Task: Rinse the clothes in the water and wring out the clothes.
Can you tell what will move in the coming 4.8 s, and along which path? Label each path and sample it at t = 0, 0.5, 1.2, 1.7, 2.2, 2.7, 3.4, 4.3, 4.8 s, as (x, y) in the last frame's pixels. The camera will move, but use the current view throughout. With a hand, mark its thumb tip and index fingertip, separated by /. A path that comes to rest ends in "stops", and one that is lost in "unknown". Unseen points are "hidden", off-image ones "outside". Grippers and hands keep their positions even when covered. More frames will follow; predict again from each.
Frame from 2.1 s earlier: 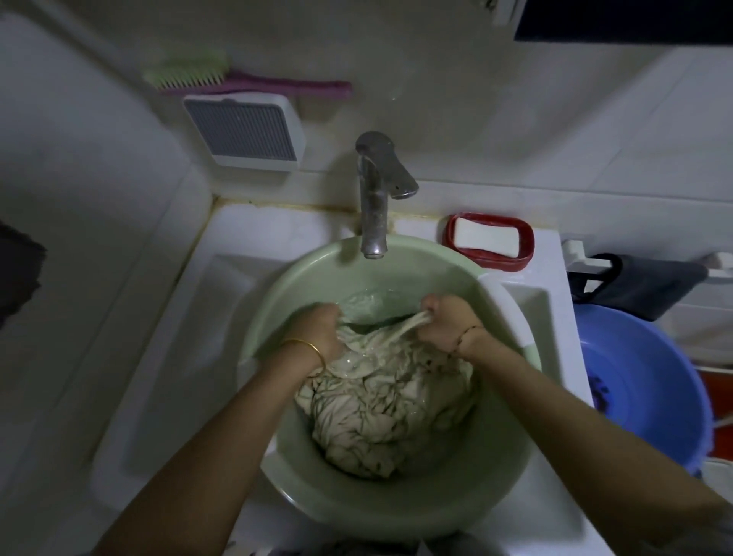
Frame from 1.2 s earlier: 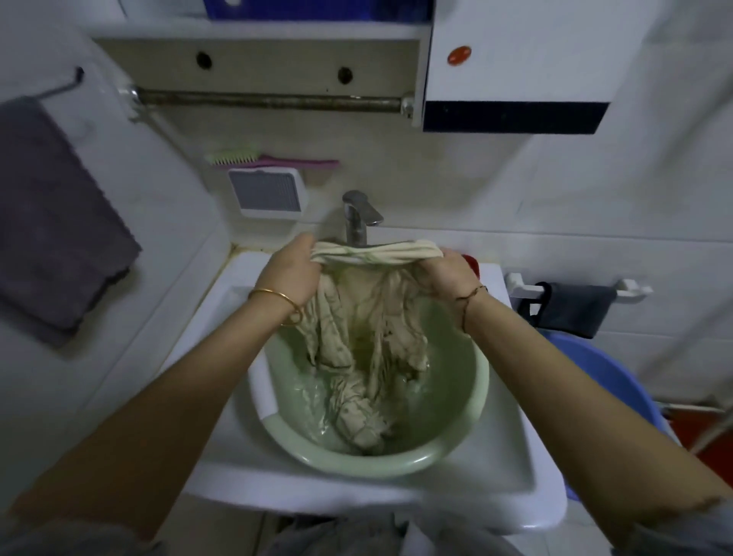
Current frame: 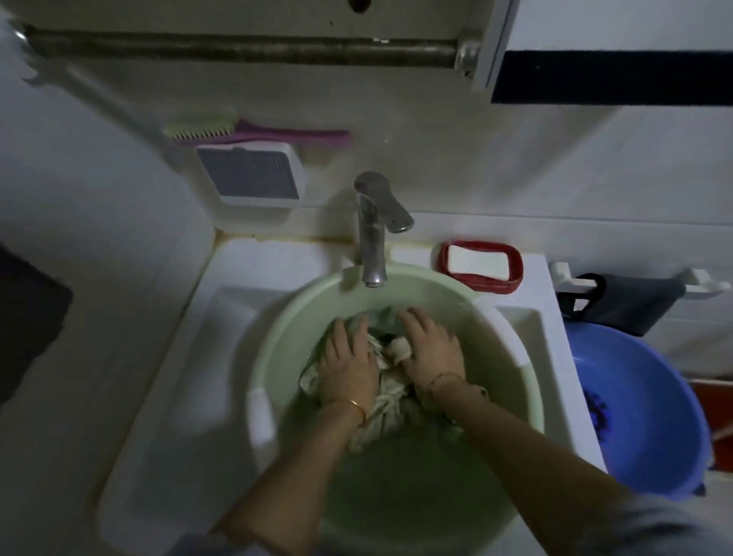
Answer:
cream dinosaur T-shirt: (386, 384) (383, 404) (400, 366) (409, 306) (390, 393) (374, 370) (380, 385) (384, 420) (409, 381)
left hand: (374, 363)/(362, 327) (372, 374)/(361, 358) (342, 334)/(349, 335) (349, 362)/(385, 358) (410, 436)/(374, 355) (361, 369)/(356, 353) (367, 357)/(353, 355) (381, 422)/(361, 382) (384, 432)/(342, 321)
right hand: (400, 347)/(402, 302) (385, 385)/(393, 368) (376, 275)/(374, 264) (477, 167)/(461, 178) (401, 374)/(420, 315) (395, 371)/(401, 354) (398, 341)/(411, 350) (417, 403)/(418, 364) (395, 320)/(387, 327)

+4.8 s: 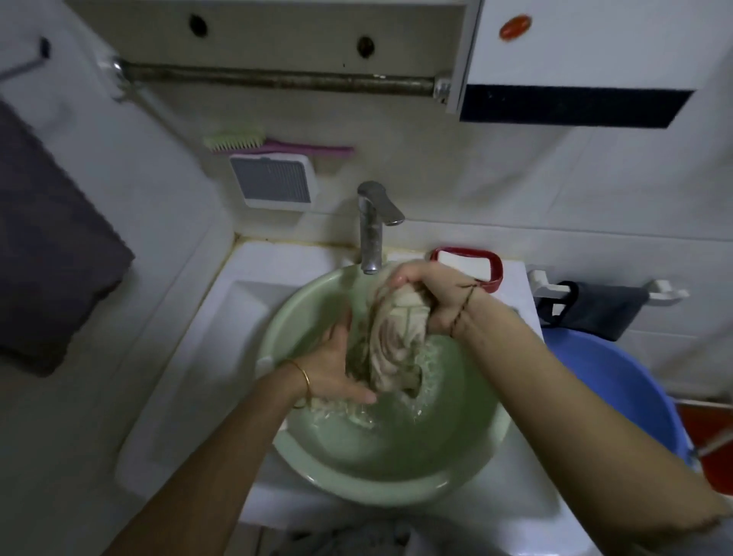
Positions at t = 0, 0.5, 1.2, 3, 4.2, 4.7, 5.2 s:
cream dinosaur T-shirt: (396, 338) (403, 273) (419, 335) (400, 331) (381, 314) (382, 308) (382, 303)
left hand: (375, 397)/(343, 305) (394, 313)/(358, 281) (413, 297)/(435, 304) (418, 337)/(396, 294) (370, 267)/(422, 291) unknown
right hand: (386, 290)/(380, 292) (442, 225)/(399, 219) (398, 332)/(364, 325) (408, 316)/(385, 322) (398, 289)/(391, 251) unknown

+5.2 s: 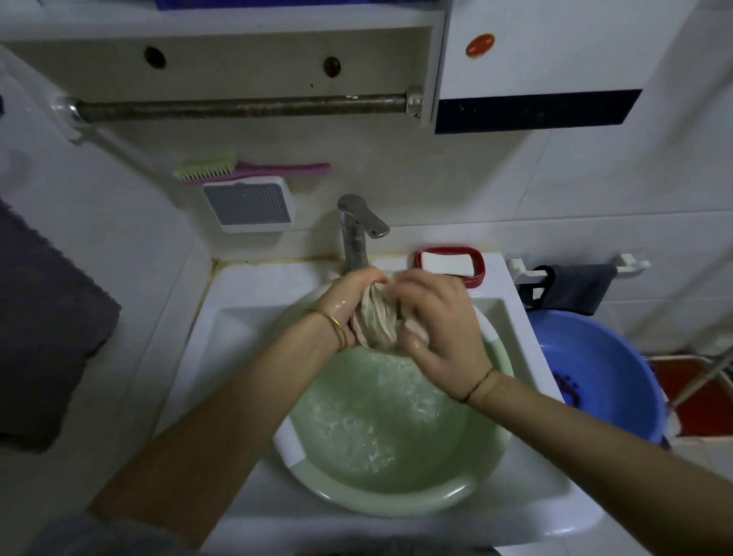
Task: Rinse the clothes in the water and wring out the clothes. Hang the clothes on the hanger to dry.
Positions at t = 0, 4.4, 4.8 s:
cream dinosaur T-shirt: (381, 318) (389, 294) (439, 283)
left hand: (390, 279)/(404, 289) (393, 241)/(399, 279) (424, 262)/(402, 231)
right hand: (400, 321)/(387, 285) (395, 312)/(413, 257) (449, 279)/(460, 281)

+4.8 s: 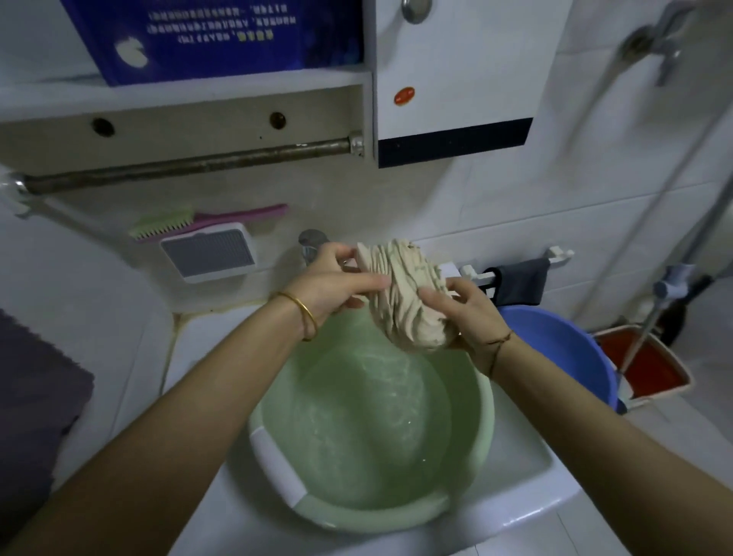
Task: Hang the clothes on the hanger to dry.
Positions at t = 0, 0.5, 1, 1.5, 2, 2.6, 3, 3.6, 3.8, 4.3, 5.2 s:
cream dinosaur T-shirt: (407, 296) (539, 250) (705, 189) (719, 164) (730, 182) (702, 209) (720, 220) (660, 231) (699, 235) outside outside
left hand: (390, 279)/(365, 255) (530, 231)/(512, 181) outside/(708, 142) (708, 110)/(678, 163) (721, 164)/(673, 141) (688, 137)/(686, 150) outside/(732, 190) outside outside (673, 202)/(655, 216) (665, 165)/(681, 169)
right hand: (415, 291)/(424, 292) (582, 217)/(522, 244) (707, 154)/(669, 172) outside/(710, 161) outside/(726, 145) (730, 171)/outside outside (703, 205)/(691, 190) outside/(711, 142) outside outside

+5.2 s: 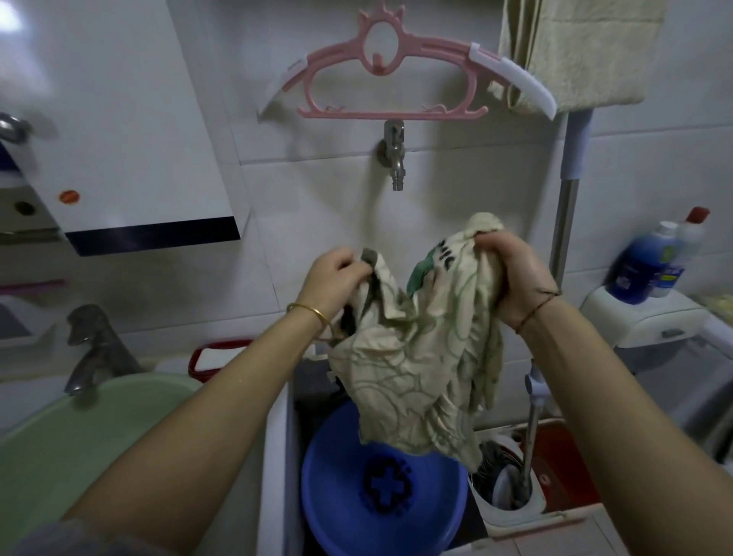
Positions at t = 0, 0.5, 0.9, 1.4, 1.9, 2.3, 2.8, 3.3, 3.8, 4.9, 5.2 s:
cream dinosaur T-shirt: (421, 350) (388, 347) (421, 330) (378, 305) (406, 310) (389, 301) (370, 285) (383, 309) (378, 317) (402, 312) (419, 311)
pink plastic hanger: (385, 77) (385, 77) (385, 77) (385, 77) (385, 77) (393, 68) (380, 67) (450, 39) (466, 80) (455, 195) (442, 175)
left hand: (367, 266)/(356, 272) (430, 208)/(411, 184) (380, 302)/(370, 308) (293, 176)/(298, 182) (374, 90)/(377, 86) (390, 40)/(395, 45) (372, 23)/(376, 41) (373, 61)/(378, 73) (386, 79)/(394, 93) (298, 79)/(300, 93) (341, 58)/(329, 62)
right hand: (466, 239)/(455, 242) (415, 261)/(399, 233) (439, 231)/(431, 203) (452, 241)/(452, 224) (460, 271)/(451, 269) (483, 109)/(471, 95) (453, 40)/(446, 50) (474, 121)/(468, 123) (440, 167)/(435, 168) (489, 171)/(479, 181) (469, 135)/(467, 149)

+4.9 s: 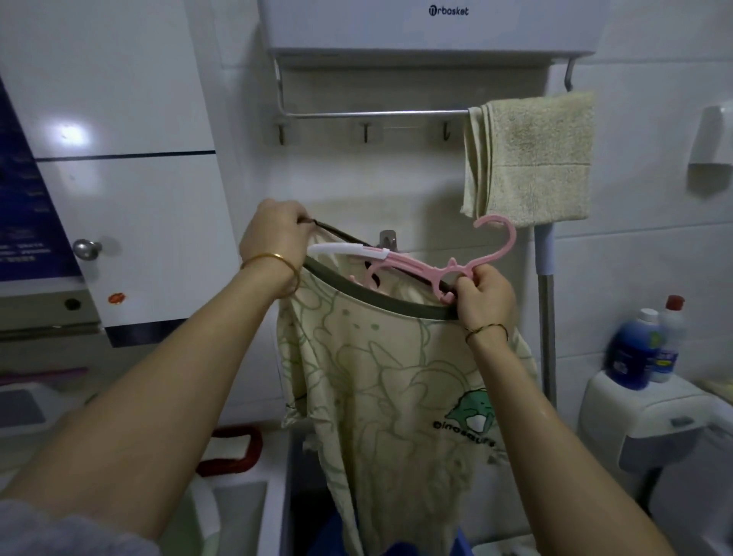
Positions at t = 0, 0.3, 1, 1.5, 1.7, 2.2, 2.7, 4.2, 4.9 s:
cream dinosaur T-shirt: (395, 401) (410, 400) (417, 391) (414, 372) (432, 374) (444, 387) (425, 399) (432, 391) (427, 385)
pink plastic hanger: (441, 292) (428, 276) (425, 254) (414, 237) (421, 237) (428, 249) (423, 245) (453, 240) (446, 236)
left hand: (309, 212)/(311, 220) (342, 200)/(334, 201) (363, 244)/(374, 231) (352, 235)/(338, 202) (333, 228)/(329, 226) (361, 206)/(364, 219) (361, 237)/(360, 235) (328, 243)/(316, 248) (354, 221)/(352, 232)
right hand: (465, 276)/(457, 283) (444, 250)/(444, 260) (458, 244)/(459, 226) (474, 227)/(490, 239) (483, 228)/(497, 236) (506, 231)/(516, 237) (491, 249)/(492, 242) (494, 223)/(504, 236) (478, 218)/(493, 227)

